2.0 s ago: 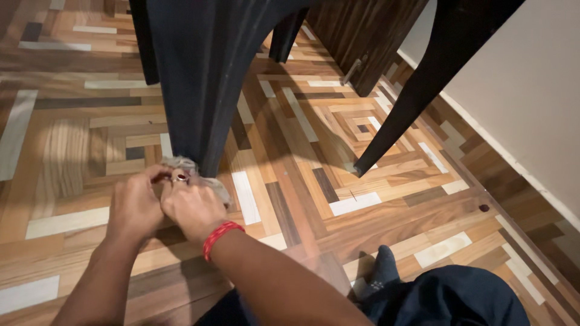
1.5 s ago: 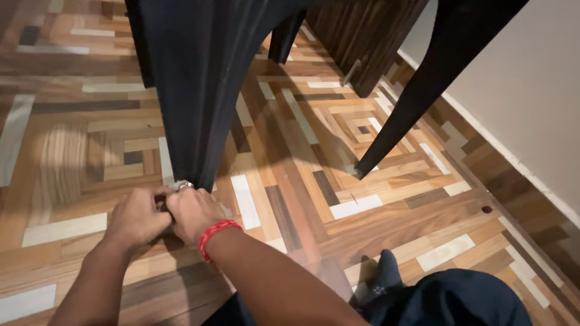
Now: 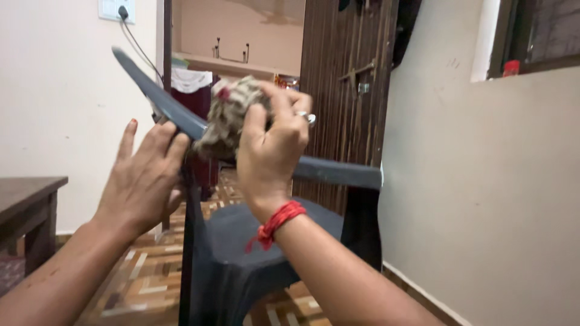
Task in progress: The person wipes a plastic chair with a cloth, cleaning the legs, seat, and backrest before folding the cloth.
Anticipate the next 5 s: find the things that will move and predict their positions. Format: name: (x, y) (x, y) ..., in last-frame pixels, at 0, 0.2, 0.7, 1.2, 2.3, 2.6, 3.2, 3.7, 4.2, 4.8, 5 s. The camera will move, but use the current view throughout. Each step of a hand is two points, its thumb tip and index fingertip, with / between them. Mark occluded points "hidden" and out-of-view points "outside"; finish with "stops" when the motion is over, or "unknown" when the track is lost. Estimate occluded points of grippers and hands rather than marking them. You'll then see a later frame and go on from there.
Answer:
beige cleaning cloth: (228, 113) (216, 110) (191, 113) (223, 124) (324, 93) (372, 100) (369, 119) (297, 157) (319, 143) (383, 148) (374, 131)
black plastic chair: (258, 231) (258, 231) (279, 188) (279, 190) (237, 150) (261, 147) (264, 154) stops
left hand: (181, 190)/(181, 135) (163, 154)/(163, 109) (166, 113)/(176, 98) (189, 101)/(191, 99) (296, 84)/(292, 78) (313, 81)/(298, 75) (359, 67)/(381, 98) (275, 131)/(278, 125) (288, 112)/(311, 117) (374, 154)/(392, 120) (348, 144)/(383, 117)
right hand: (261, 109)/(259, 89) (236, 99)/(228, 84) (203, 138)/(214, 103) (252, 148)/(243, 109) (345, 102)/(333, 67) (375, 108)/(377, 84) (382, 125)/(377, 87) (320, 171)/(321, 162) (352, 117)/(334, 115) (406, 138)/(390, 135) (394, 117)/(383, 122)

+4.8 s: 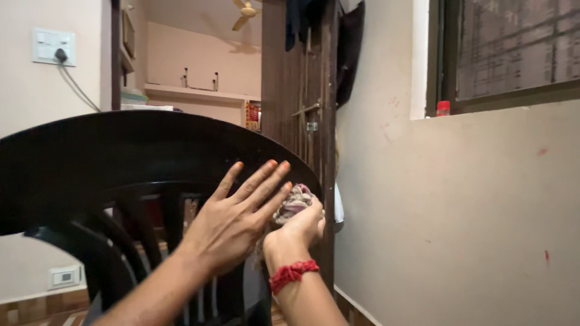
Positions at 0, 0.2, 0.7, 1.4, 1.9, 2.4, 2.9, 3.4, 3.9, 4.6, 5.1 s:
beige cleaning cloth: (293, 205) (286, 185) (291, 187) (238, 178) (149, 174) (89, 193) (98, 199) (109, 171) (168, 188) (171, 143) (265, 178)
left hand: (269, 221)/(286, 184) (254, 204)/(288, 175) (243, 200)/(267, 174) (153, 212)/(180, 154) (57, 210)/(80, 171) outside/(2, 192) (14, 246)/(31, 196) (150, 211)/(158, 168) (149, 183)/(132, 169) (139, 182)/(144, 148) (243, 205)/(255, 177)
right hand: (314, 194)/(300, 190) (303, 170)/(297, 173) (307, 188)/(303, 185) (197, 156)/(243, 144) (95, 191)/(107, 141) (62, 212)/(29, 181) (62, 226)/(42, 208) (165, 207)/(161, 195) (154, 247)/(167, 185) (166, 181)/(159, 160) (267, 210)/(263, 188)

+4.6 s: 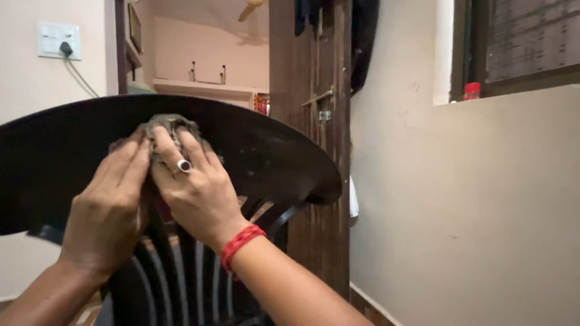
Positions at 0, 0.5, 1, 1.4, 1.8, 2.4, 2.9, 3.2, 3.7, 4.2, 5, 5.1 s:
beige cleaning cloth: (170, 136) (280, 172) (295, 207) (298, 204) (282, 219) (288, 229) (277, 256) (268, 288) (264, 308) (255, 318) (275, 228) (273, 226)
left hand: (136, 181)/(140, 143) (256, 204)/(269, 171) (262, 233)/(272, 217) (271, 225)/(297, 198) (271, 243)/(293, 190) (258, 225)/(286, 197) (231, 264)/(261, 236) (233, 292)/(256, 256) (219, 306)/(238, 278) (238, 253)/(260, 216) (209, 246)/(228, 193) (222, 241)/(234, 187)
right hand: (167, 179)/(158, 156) (283, 209)/(278, 183) (298, 229)/(306, 198) (277, 224)/(290, 198) (267, 231)/(288, 209) (272, 250)/(291, 219) (252, 282)/(257, 254) (250, 312)/(250, 287) outside/(244, 316) (259, 325)/(264, 305) (274, 231)/(292, 201) (273, 231)/(289, 200)

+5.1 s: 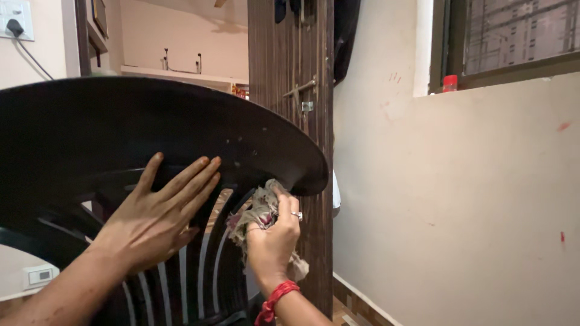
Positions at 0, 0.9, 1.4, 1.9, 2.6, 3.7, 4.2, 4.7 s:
beige cleaning cloth: (259, 216) (244, 243) (245, 249) (241, 262) (233, 283) outside (212, 321) (187, 306)
left hand: (208, 230)/(221, 174) (190, 263)/(224, 189) (185, 235)/(234, 201) (181, 272)/(221, 222) (172, 314)/(203, 262) (171, 318)/(201, 260) (186, 306)/(186, 296) (179, 259)/(177, 270)
right hand: (259, 221)/(275, 189) (234, 257)/(239, 210) (230, 267)/(235, 220) (223, 285)/(223, 237) (216, 307)/(212, 262) outside/(233, 315) (217, 285)/(206, 278) (195, 296)/(213, 255)

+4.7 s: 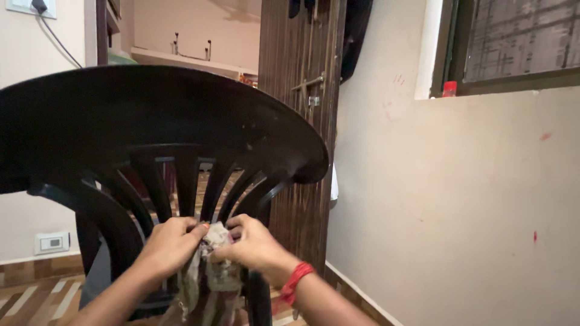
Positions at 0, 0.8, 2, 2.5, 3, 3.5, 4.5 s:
beige cleaning cloth: (210, 263) (250, 157) (234, 199) (225, 224) (217, 246) (217, 264) (226, 183)
left hand: (205, 225)/(201, 235) (211, 188)/(216, 128) (187, 237)/(217, 179) (178, 266)/(205, 214) (175, 299)/(199, 241) (170, 314)/(199, 265) (147, 201)/(178, 149)
right hand: (219, 253)/(232, 224) (232, 164)/(252, 153) (222, 215)/(220, 198) (213, 244)/(211, 225) (204, 272)/(205, 261) (205, 297)/(206, 286) (230, 179)/(220, 150)

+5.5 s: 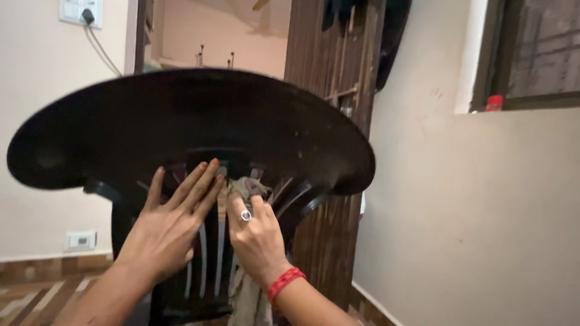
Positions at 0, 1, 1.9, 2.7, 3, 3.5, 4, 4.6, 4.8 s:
beige cleaning cloth: (246, 199) (226, 271) (223, 283) (225, 220) (215, 194) (177, 238) (197, 273) (198, 309) (198, 320)
left hand: (184, 242)/(221, 178) outside/(206, 275) (157, 296)/(192, 237) (127, 223)/(163, 153) (128, 218)/(167, 148) (124, 230)/(143, 158) (120, 259)/(154, 186) (135, 312)/(170, 243) (138, 320)/(169, 254)
right hand: (240, 220)/(234, 196) (214, 291)/(214, 272) (215, 312)/(216, 303) (230, 195)/(226, 158) (220, 183)/(211, 151) (176, 183)/(163, 152) (188, 220)/(177, 198) (183, 251)/(181, 232) (184, 260)/(184, 244)

